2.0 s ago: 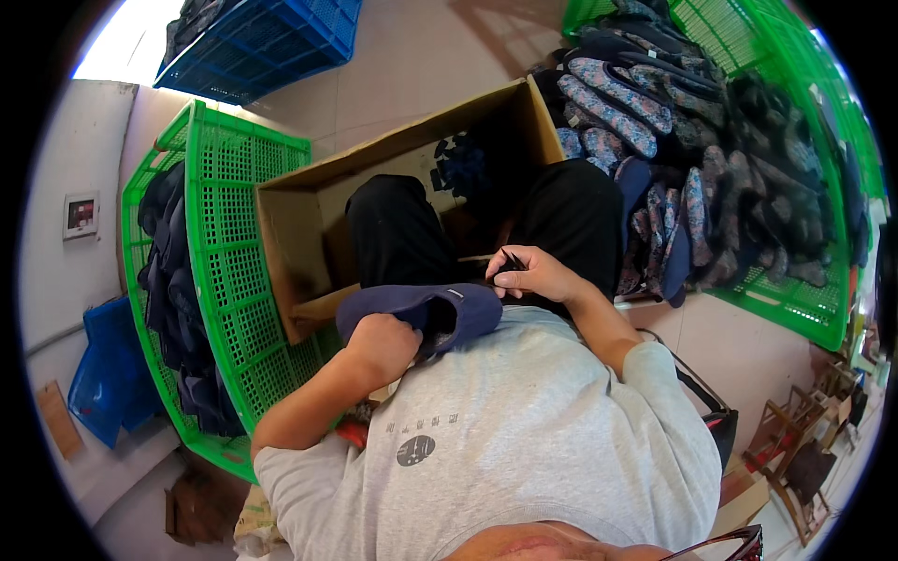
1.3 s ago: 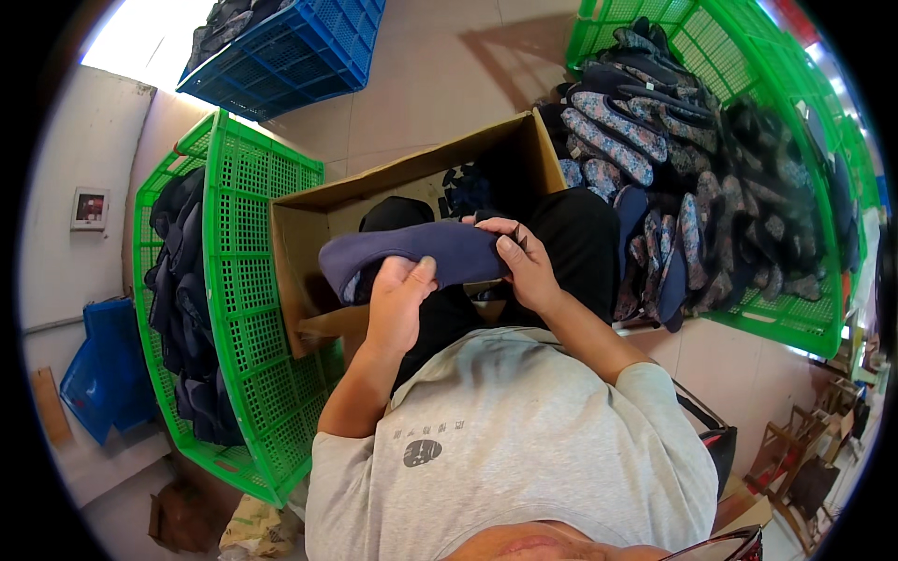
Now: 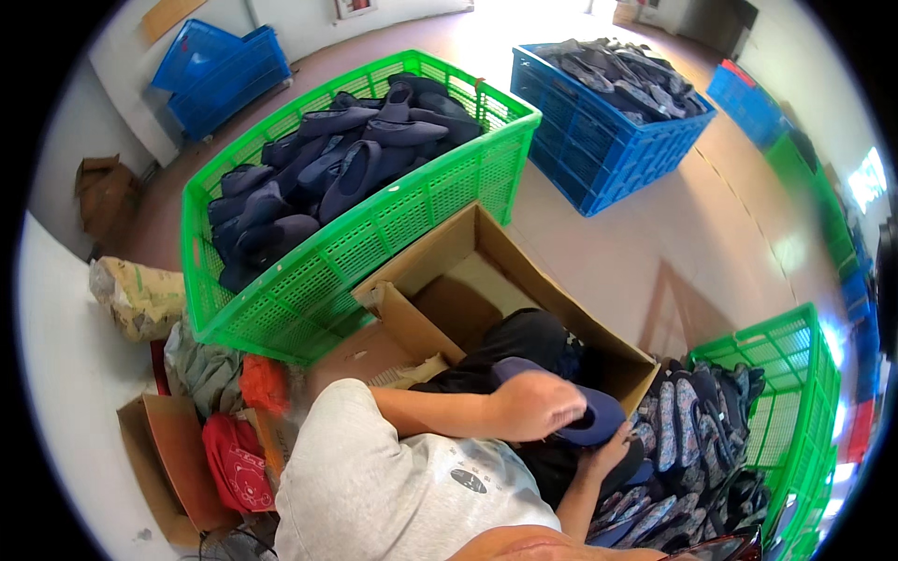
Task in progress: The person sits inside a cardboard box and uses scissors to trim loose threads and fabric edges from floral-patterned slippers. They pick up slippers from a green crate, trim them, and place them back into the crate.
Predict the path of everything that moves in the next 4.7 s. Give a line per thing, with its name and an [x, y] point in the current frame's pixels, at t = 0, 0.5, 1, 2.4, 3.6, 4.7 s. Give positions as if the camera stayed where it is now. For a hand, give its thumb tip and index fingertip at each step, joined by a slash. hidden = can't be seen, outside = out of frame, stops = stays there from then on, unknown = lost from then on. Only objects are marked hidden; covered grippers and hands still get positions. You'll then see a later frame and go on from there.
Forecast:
navy slipper: [568, 404] [591, 431] [442, 204] hidden hidden hidden
navy slipper with floral lining: hidden hidden hidden [638, 523] [633, 397] [499, 405]
small black thread scissors: [617, 434] [632, 434] [645, 434] hidden hidden [565, 412]
left hand: [574, 416]/[577, 408] [557, 415]/[547, 429] [424, 237]/[439, 244] [531, 360]/[540, 354] [540, 339]/[547, 332] [517, 401]/[533, 386]
right hand: [631, 424]/[619, 417] [667, 437]/[651, 424] [665, 426]/[656, 421] [612, 527]/[615, 529] [607, 430]/[611, 425] [550, 402]/[546, 410]

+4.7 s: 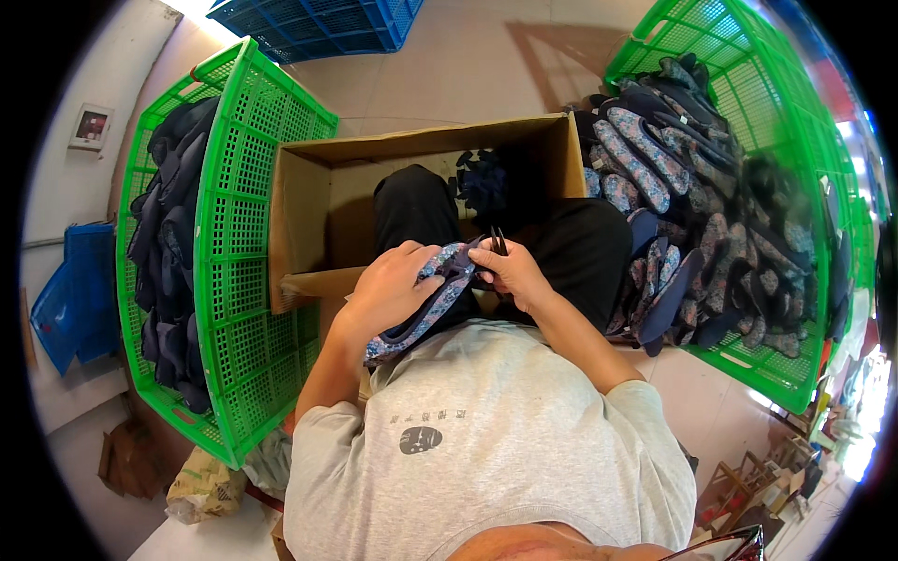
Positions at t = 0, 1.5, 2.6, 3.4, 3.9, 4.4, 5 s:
small black thread scissors: [498, 245] [488, 275] [488, 270] [486, 268] [498, 263] [486, 260] hidden
left hand: [435, 282]/[439, 254] [484, 250]/[476, 256] [492, 250]/[485, 255] [492, 238]/[487, 246] [440, 217]/[441, 210] [421, 300]/[429, 264] [441, 284]/[452, 250]
right hand: [474, 250]/[479, 259] [496, 274]/[495, 278] [489, 265]/[491, 272] [493, 263]/[495, 272] [504, 260]/[502, 261] [464, 277]/[482, 252] [470, 274]/[480, 244]

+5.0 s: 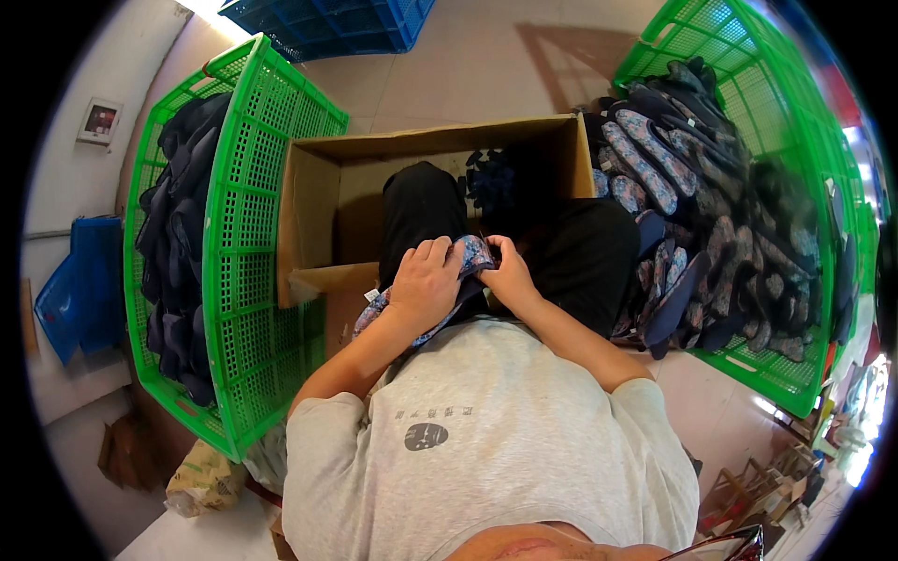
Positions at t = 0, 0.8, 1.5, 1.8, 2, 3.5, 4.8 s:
navy slipper with floral lining: [442, 286] [499, 244] [480, 291] [481, 302] [482, 290] [432, 242] [433, 259]
small black thread scissors: hidden hidden [504, 244] [501, 244] [497, 232] [487, 247] [482, 253]
left hand: [450, 279]/[461, 245] [487, 216]/[495, 174] [471, 268]/[471, 253] [470, 270]/[479, 271] [463, 257]/[477, 258] [447, 224]/[434, 238] [409, 279]/[396, 276]
right hand: [478, 270]/[489, 241] [521, 202]/[521, 180] [514, 268]/[497, 259] [504, 287]/[487, 267] [490, 261]/[481, 254] [465, 272]/[470, 255] [457, 264]/[459, 256]

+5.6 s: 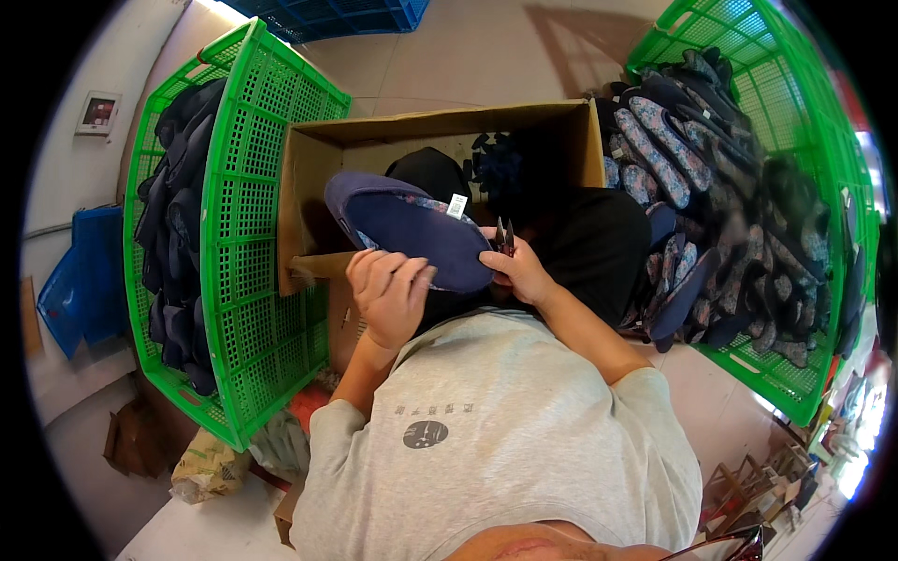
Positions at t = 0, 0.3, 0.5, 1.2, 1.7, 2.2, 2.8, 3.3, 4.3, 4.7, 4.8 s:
navy slipper with floral lining: [411, 233] [413, 228] [413, 227] [421, 226] [421, 223] [431, 258] [434, 259] [416, 251] [419, 257] [442, 260] [459, 230]
small black thread scissors: [504, 238] [505, 237] [505, 234] [516, 224] [512, 227] [514, 234] [516, 231] [515, 231] [524, 221] [528, 226] [559, 220]
left hand: [424, 267]/[417, 261] [455, 277]/[450, 265] [461, 263]/[456, 259] [453, 253]/[458, 238] [435, 255]/[456, 239] [436, 269]/[444, 237] [429, 213]/[411, 227] [407, 195]/[421, 214] [414, 203]/[416, 218] [465, 216]/[447, 212] [461, 191]/[450, 186]
right hand: [481, 253]/[470, 235] [481, 253]/[473, 234] [482, 251]/[474, 235] [498, 231]/[484, 214] [500, 237]/[479, 223] [503, 239]/[482, 238] [498, 237]/[487, 235] [496, 241]/[486, 240] [508, 220]/[493, 222] [501, 238]/[500, 229] [525, 225]/[529, 214]

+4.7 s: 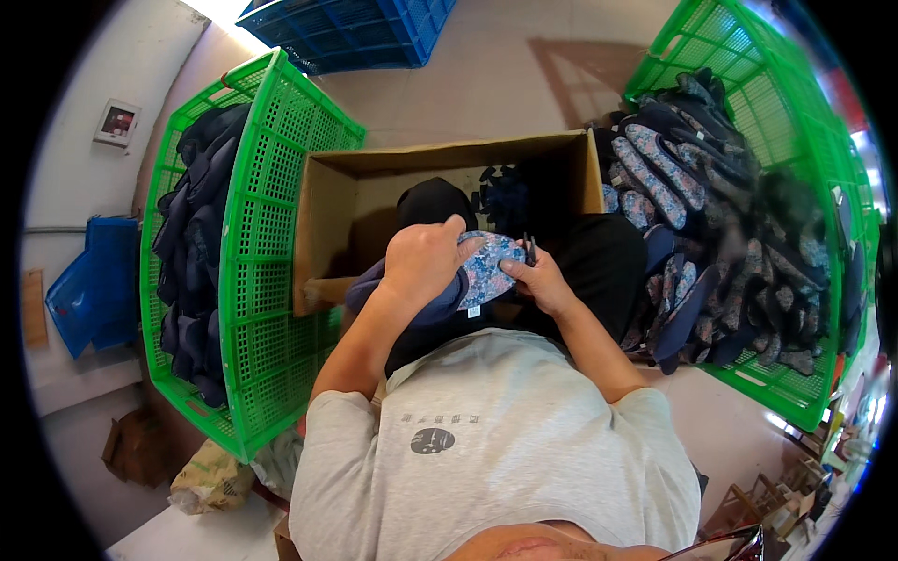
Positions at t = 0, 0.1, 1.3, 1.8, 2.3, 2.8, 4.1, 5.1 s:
navy slipper with floral lining: [449, 280] [464, 251] [492, 225] [534, 247] [480, 267] [476, 262] [455, 254] [445, 264]
small black thread scissors: [529, 250] [556, 243] [560, 280] [593, 273] hidden hidden [468, 226] [479, 235]
left hand: [470, 239]/[453, 235] [466, 214]/[456, 210] [489, 226]/[486, 232] [523, 233]/[523, 238] [459, 267]/[454, 270] [444, 263]/[438, 265] [440, 289]/[429, 285] [402, 251]/[400, 233]
right hand: [504, 260]/[503, 253] [526, 248]/[529, 238] [524, 285]/[534, 259] [557, 268]/[563, 251] [482, 302]/[481, 279] [461, 276]/[469, 269] [439, 237]/[445, 239] [462, 252]/[473, 230]

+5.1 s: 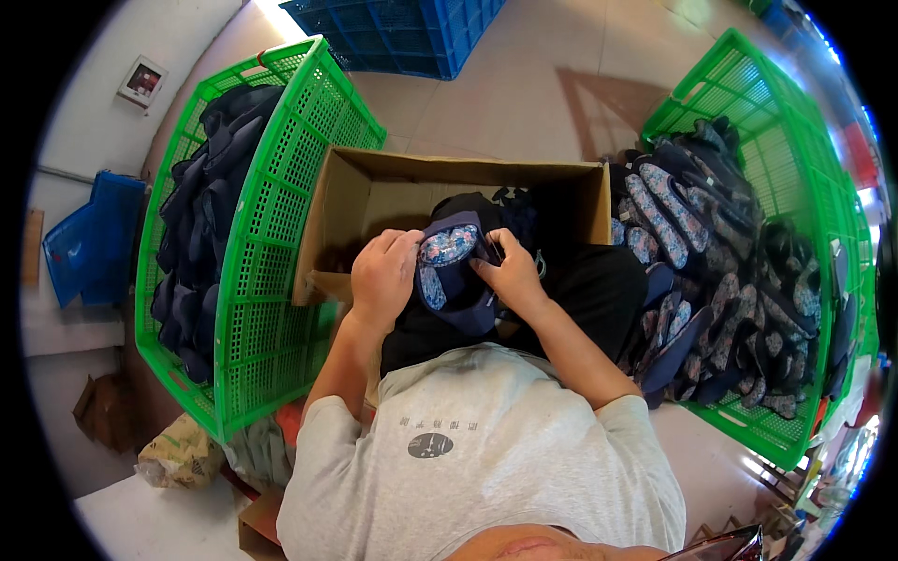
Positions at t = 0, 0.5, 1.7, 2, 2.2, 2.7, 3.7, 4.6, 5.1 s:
navy slipper with floral lining: [457, 272] [465, 273] [447, 254] [458, 256] [466, 264] [464, 281] [466, 262] [481, 248] [523, 260]
small black thread scissors: [492, 250] [497, 252] [477, 264] [504, 263] [517, 263] [502, 284] [522, 276] [572, 256] hidden
left hand: [419, 253]/[420, 236] [455, 277]/[460, 254] [428, 224]/[425, 220] [438, 239]/[441, 220] [418, 223]/[403, 194] [428, 218]/[447, 186] [432, 195]/[428, 177] [392, 208]/[397, 199] [465, 257]/[471, 253]
right hand: [474, 263]/[487, 244] [475, 264]/[485, 255] [466, 276]/[473, 265] [482, 277]/[492, 272] [492, 281]/[501, 271] [484, 299]/[493, 287] [502, 275]/[506, 273] [563, 243]/[547, 245] [613, 238]/[602, 236]

